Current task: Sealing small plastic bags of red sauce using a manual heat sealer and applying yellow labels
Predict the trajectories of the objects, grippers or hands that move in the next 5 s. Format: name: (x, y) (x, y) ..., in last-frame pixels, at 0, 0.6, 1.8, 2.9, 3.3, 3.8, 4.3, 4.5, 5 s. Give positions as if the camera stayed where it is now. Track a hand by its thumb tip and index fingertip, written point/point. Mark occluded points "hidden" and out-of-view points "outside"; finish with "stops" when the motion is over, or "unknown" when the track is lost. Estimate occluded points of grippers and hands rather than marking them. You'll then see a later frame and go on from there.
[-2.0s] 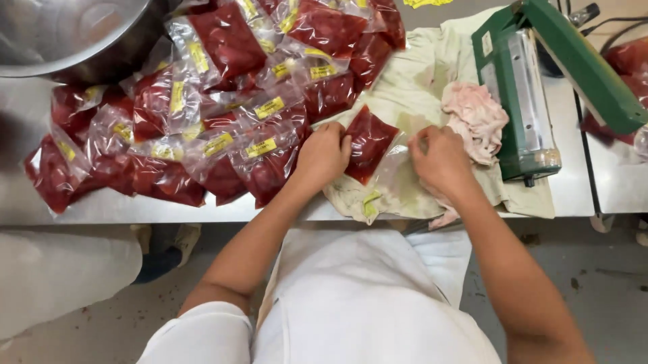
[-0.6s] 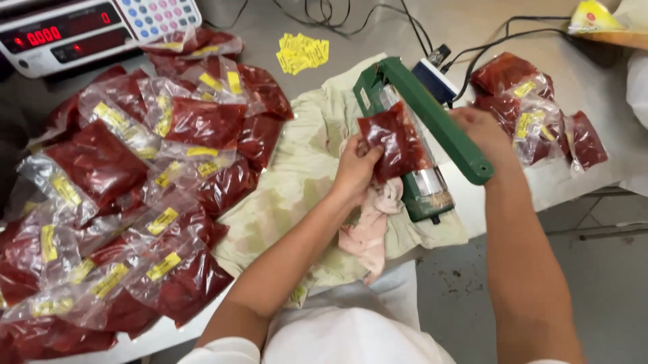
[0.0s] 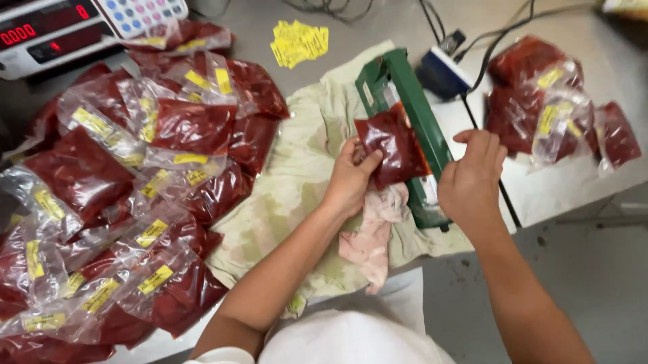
small plastic bag of red sauce: (393, 147) (393, 153) (277, 239) (246, 238) (266, 236) (276, 231) (273, 231) stops
small yellow label: hidden hidden hidden hidden (325, 197) (340, 256) (315, 235) (301, 240) (295, 245)
left hand: (381, 152)/(372, 138) (375, 149)/(373, 146) (270, 233)/(244, 215) (249, 276)/(253, 252) (304, 269)/(290, 266) (302, 273)/(297, 272) (290, 267)/(292, 276) (286, 266)/(286, 274) (287, 280)/(291, 279)
right hand: (463, 168)/(458, 146) (460, 174)/(451, 154) (326, 217)/(328, 225) (322, 41)/(318, 45) (337, 190)/(334, 190) (340, 268)/(345, 267) (313, 247)/(320, 252) (304, 247)/(324, 244) (302, 227)/(306, 246)

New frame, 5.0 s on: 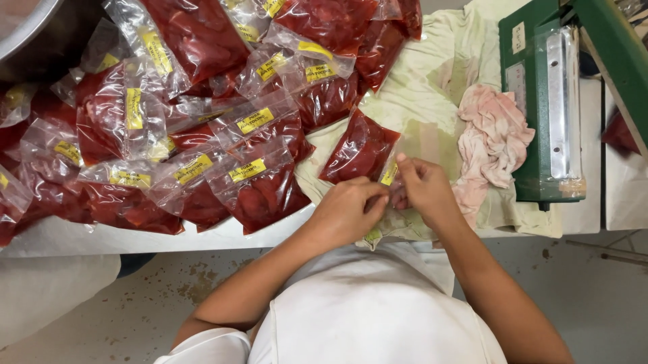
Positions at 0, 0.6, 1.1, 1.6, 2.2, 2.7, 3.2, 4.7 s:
small plastic bag of red sauce: (367, 153) (413, 175) (548, 131) (525, 114) (513, 115) (505, 115) (507, 111) (449, 171)
small yellow label: (390, 173) (449, 167) (594, 129) (570, 109) (556, 109) (549, 109) (555, 105) (470, 198)
green manual heat sealer: (564, 99) (564, 99) (564, 99) (570, 98) (567, 89) (564, 88) (565, 89) (635, 129)
left hand: (384, 203)/(384, 204) (393, 167)/(400, 158) (546, 129)/(538, 107) (526, 108)/(516, 91) (507, 111)/(496, 95) (500, 112)/(492, 97) (507, 110)/(500, 92) (455, 139)/(457, 138)
right hand: (396, 158)/(392, 179) (458, 185)/(460, 195) outside (643, 125)/(645, 99) (624, 142)/(621, 112) (618, 137)/(612, 115) (612, 136)/(608, 114) (485, 195)/(483, 195)

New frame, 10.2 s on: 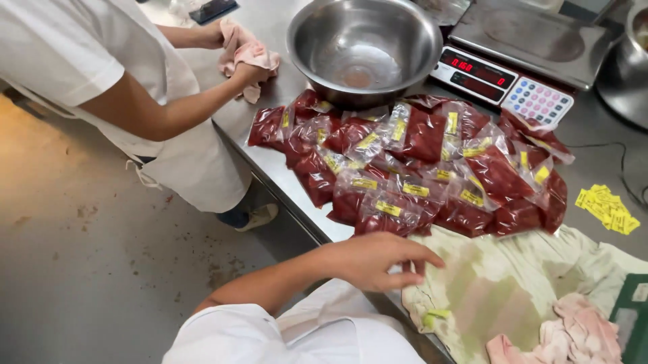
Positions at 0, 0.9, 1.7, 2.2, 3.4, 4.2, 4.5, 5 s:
left hand: (420, 280)/(443, 268) (478, 283)/(495, 286) (387, 152)/(388, 129) (404, 173)/(414, 150) (452, 274)/(469, 261) (447, 269)/(464, 259) (447, 269)/(463, 258) (446, 265)/(464, 251)
right hand: (501, 355)/(496, 335) (468, 302)/(467, 298) (462, 314)/(458, 309) (458, 313)/(452, 307) (472, 310)/(466, 303) (471, 311)/(467, 304) (470, 312)/(467, 305) (468, 305)/(464, 298)

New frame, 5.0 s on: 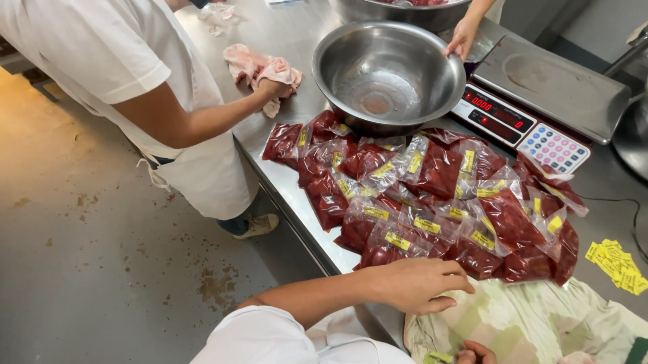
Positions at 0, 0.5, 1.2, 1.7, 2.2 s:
left hand: (453, 304)/(472, 291) (447, 308)/(465, 297) (445, 328)/(463, 319) (441, 331)/(458, 326) (447, 332)/(466, 331)

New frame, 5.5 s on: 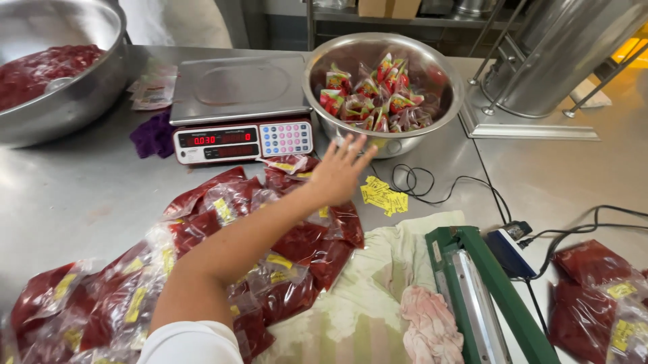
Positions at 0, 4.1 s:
left hand: (356, 182)/(376, 148) (438, 160)/(421, 111)

